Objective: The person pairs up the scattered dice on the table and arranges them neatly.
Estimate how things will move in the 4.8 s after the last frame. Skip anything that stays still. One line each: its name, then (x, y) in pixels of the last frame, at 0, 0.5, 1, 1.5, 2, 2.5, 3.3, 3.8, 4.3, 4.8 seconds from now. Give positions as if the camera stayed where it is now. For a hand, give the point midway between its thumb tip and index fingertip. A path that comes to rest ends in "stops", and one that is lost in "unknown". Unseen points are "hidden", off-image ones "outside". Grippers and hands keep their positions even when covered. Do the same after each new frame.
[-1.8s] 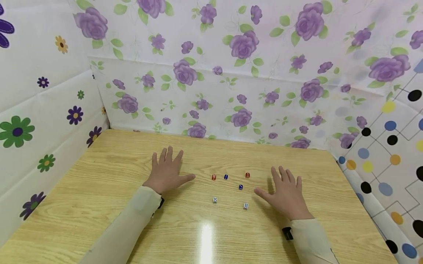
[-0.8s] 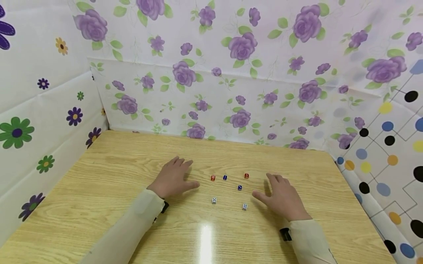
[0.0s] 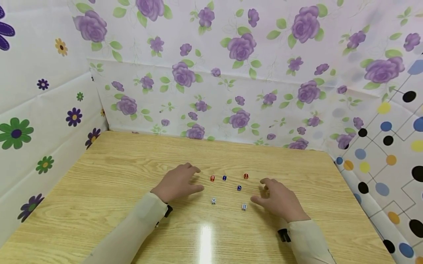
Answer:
white die showing five pips: (213, 200) (213, 200) (213, 200) (214, 201) (212, 201) (211, 200) (215, 207) (217, 213) (218, 217) (218, 217)
white die showing six pips: (244, 207) (244, 207) (244, 207) (244, 207) (244, 207) (243, 207) (239, 210) (234, 216) (231, 221) (230, 224)
left hand: (200, 179) (204, 189) (205, 199) (210, 202) (209, 202) (208, 200) (212, 205) (213, 211) (214, 216) (213, 216)
right hand: (252, 188) (248, 201) (242, 206) (241, 207) (241, 206) (240, 206) (236, 209) (233, 215) (230, 220) (229, 223)

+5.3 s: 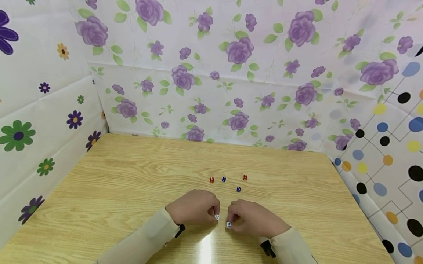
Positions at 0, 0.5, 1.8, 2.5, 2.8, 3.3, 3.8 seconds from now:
white die showing five pips: (217, 217) (218, 221) (217, 224) stops

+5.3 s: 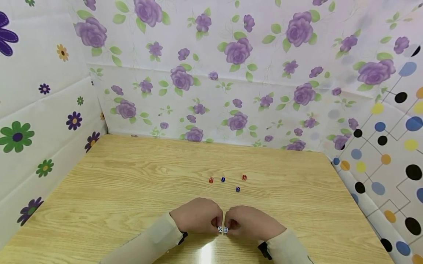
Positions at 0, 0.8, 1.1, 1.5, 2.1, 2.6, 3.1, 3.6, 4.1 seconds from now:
left hand: (214, 228) (214, 227) (214, 227) (215, 227) (211, 224) (212, 192) (219, 176) (221, 181) (222, 184)
right hand: (225, 228) (224, 229) (225, 229) (225, 229) (226, 225) (238, 200) (239, 186) (235, 191) (233, 193)

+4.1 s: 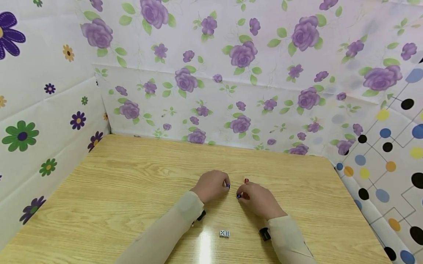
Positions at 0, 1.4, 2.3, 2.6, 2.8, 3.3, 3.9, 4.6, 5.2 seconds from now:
blue die: (227, 186) (218, 193) (217, 204) (217, 206) stops
blue die: (239, 196) (239, 196) (237, 205) (236, 208) stops
left hand: (225, 186) (215, 192) (210, 201) (212, 204) stops
right hand: (235, 196) (237, 196) (234, 205) stops

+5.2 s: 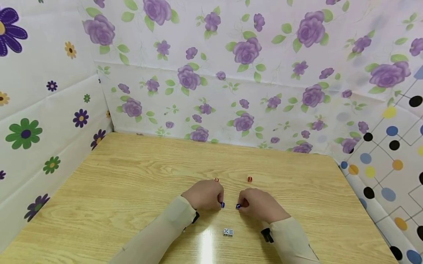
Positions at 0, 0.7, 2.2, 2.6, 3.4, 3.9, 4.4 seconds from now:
left hand: (216, 203) (218, 204) (221, 205) (220, 205) (219, 196) (217, 188) (214, 184)
right hand: (236, 206) (233, 206) (230, 207) (231, 207) (237, 202) (238, 197) (242, 192)

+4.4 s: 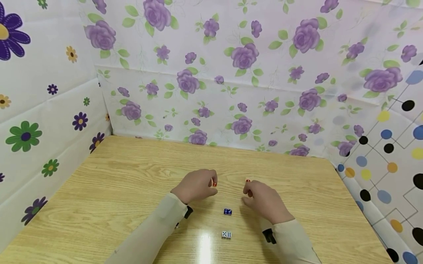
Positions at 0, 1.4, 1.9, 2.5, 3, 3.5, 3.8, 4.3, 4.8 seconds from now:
red die: (248, 181) (248, 183) (250, 181) (250, 182) (248, 185) (247, 188) (246, 190) (245, 192) (246, 194)
right hand: (241, 194) (244, 183) (245, 182) (246, 184) (244, 187) (243, 188) (242, 190) stops

